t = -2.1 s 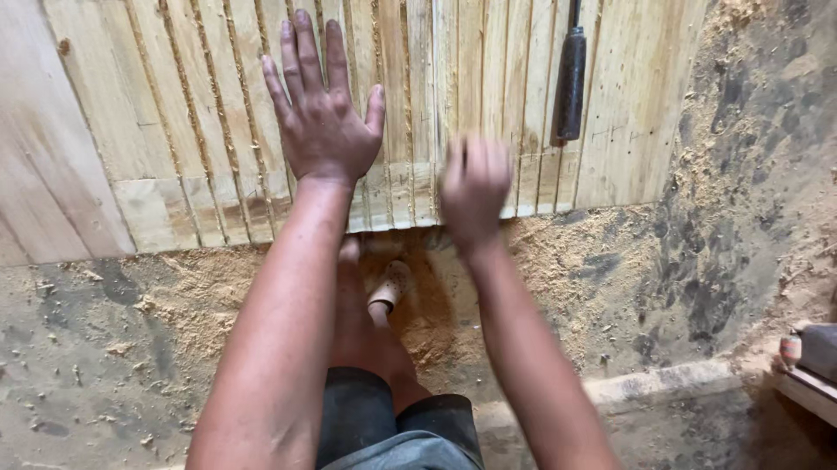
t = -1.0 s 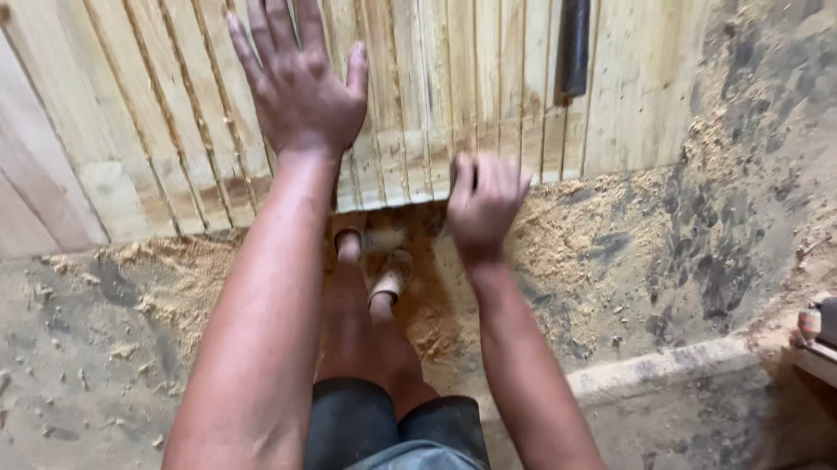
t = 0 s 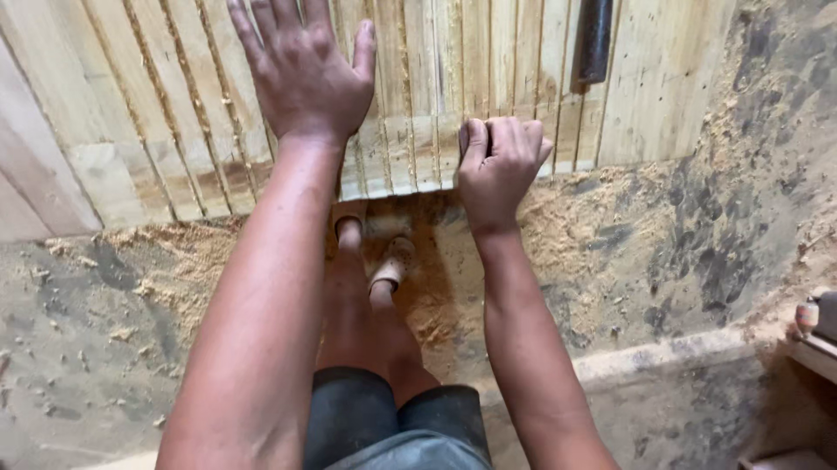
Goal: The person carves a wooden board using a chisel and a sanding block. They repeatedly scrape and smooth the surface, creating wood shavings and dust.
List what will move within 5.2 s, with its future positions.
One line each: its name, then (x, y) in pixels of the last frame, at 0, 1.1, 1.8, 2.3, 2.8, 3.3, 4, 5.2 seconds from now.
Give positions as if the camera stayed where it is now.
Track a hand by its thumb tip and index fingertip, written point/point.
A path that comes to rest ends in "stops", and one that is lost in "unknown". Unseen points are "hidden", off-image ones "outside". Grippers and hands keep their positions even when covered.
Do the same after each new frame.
small thin brown sanding block: (488, 138) (486, 148) (471, 128) (469, 196) (469, 127) (469, 95) (473, 156) (470, 87)
left hand: (367, 23)/outside (362, 26)/outside (363, 25)/outside (364, 17)/outside (364, 19)/outside (367, 14)/outside outside outside
right hand: (479, 149)/(477, 162) (473, 139)/(472, 158) (464, 114)/(466, 124) (466, 145)/(463, 156) (467, 123)/(466, 132) (469, 102)/(467, 116) (470, 128)/(467, 139) (468, 65)/(470, 79)

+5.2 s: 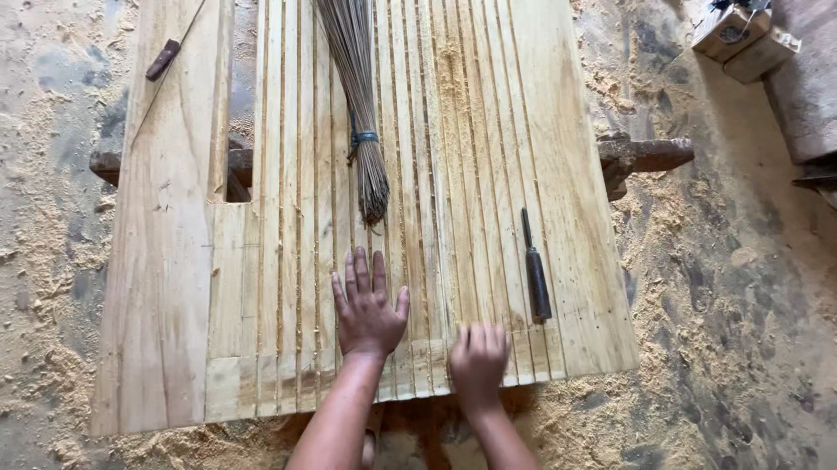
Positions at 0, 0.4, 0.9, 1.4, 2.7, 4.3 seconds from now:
small thin brown sanding block: (467, 338) (466, 327) (460, 381) (463, 377) (454, 255) hidden
left hand: (403, 288)/(373, 251) (403, 281)/(371, 244) (396, 301)/(366, 269) (398, 301)/(369, 270) (406, 306)/(375, 274) (413, 311)/(383, 274)
right hand: (464, 327)/(466, 334) (462, 332)/(469, 340) (453, 367)/(460, 373) (458, 368)/(461, 379) (452, 264)/(452, 268) unknown

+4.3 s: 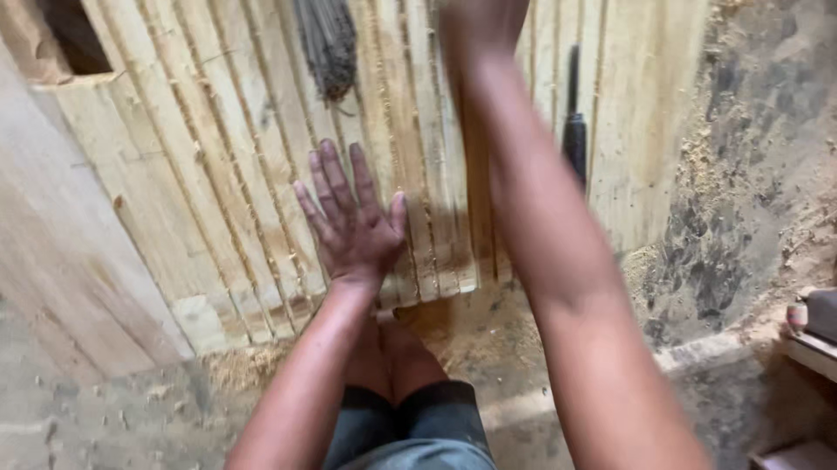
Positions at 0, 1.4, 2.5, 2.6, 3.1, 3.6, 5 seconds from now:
small thin brown sanding block: hidden (472, 280) (469, 218) (480, 270) (484, 285) (474, 248) (498, 264)
left hand: (402, 203)/(353, 158) (390, 187)/(341, 148) (395, 190)/(345, 150) (394, 190)/(343, 149) (394, 190)/(344, 150) (396, 187)/(347, 148) (398, 195)/(347, 154)

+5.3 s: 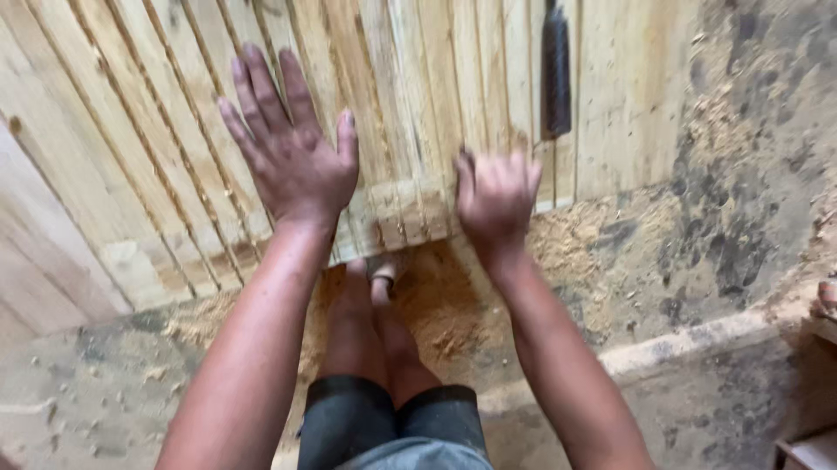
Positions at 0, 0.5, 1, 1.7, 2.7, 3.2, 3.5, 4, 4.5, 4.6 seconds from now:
small thin brown sanding block: (467, 159) (469, 192) (458, 118) (461, 118) (466, 173) (465, 121) outside outside (471, 235) (472, 235)
left hand: (344, 111)/(273, 51) (343, 110)/(273, 49) (342, 109)/(272, 51) (343, 107)/(272, 46) (344, 103)/(272, 39) (350, 99)/(276, 32) (354, 95)/(279, 26) (343, 86)/(263, 10) (327, 52)/outside (330, 62)/outside
right hand: (459, 165)/(469, 184) (457, 170)/(469, 190) (456, 141)/(460, 160) (457, 143)/(460, 161) (458, 162)/(464, 180) (458, 95)/(457, 116) outside outside (466, 237)/(473, 246) (466, 238)/(471, 240)

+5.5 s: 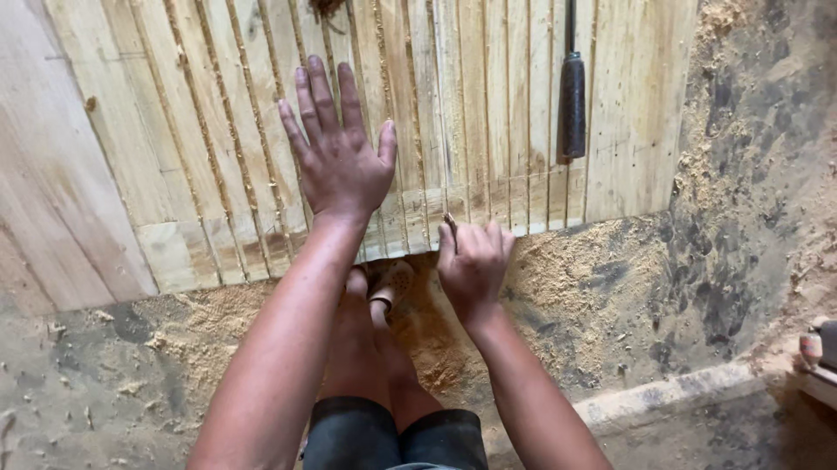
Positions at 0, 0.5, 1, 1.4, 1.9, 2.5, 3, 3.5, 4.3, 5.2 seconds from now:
small thin brown sanding block: (451, 225) (448, 147) (445, 54) (449, 30) outside outside outside (459, 74) (469, 50) (453, 121)
left hand: (389, 120)/(336, 62) (391, 116)/(337, 56) (391, 115)/(338, 49) (395, 110)/(339, 40) (400, 103)/(345, 26) (403, 92)/(345, 11) (407, 92)/(350, 9) (400, 98)/(344, 17) (408, 45)/outside (389, 30)/outside
right hand: (443, 211)/(450, 226) (438, 136)/(440, 152) (440, 60)/(438, 81) (445, 31)/(445, 54) outside outside outside (456, 44)/(455, 79) (465, 49)/(467, 69) (443, 136)/(454, 150)

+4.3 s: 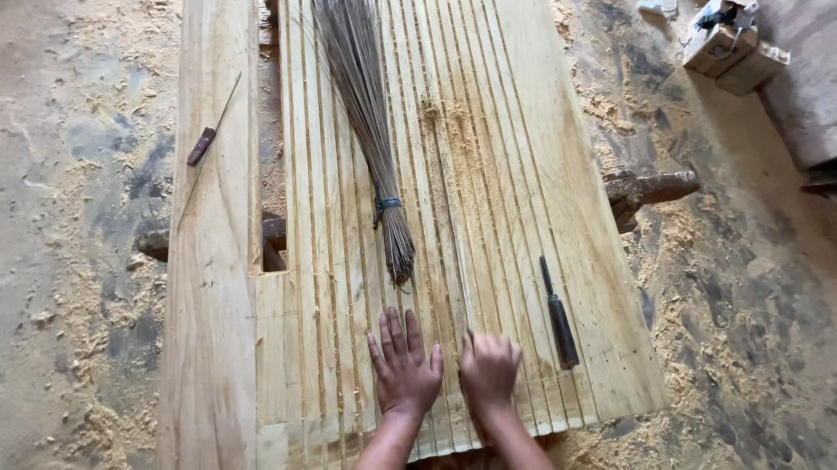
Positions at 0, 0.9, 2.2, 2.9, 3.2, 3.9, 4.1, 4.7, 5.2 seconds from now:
small thin brown sanding block: (471, 339) (469, 384) (482, 461) (471, 403) (456, 356) (460, 358) (453, 351) (469, 399) (467, 391)
left hand: (436, 344)/(404, 309) (424, 337)/(393, 301) (421, 355)/(388, 322) (422, 347)/(390, 313) (421, 353)/(386, 317) (421, 350)/(387, 313) (411, 332)/(379, 298) (417, 350)/(382, 315) (418, 351)/(384, 316)
right hand: (469, 340)/(472, 350) (464, 395)/(473, 404) (469, 434)/(475, 447) (460, 386)/(466, 400) (455, 363)/(458, 376) (461, 358)/(461, 374) (447, 349)/(456, 359) (459, 385)/(462, 395) (460, 374)/(459, 385)

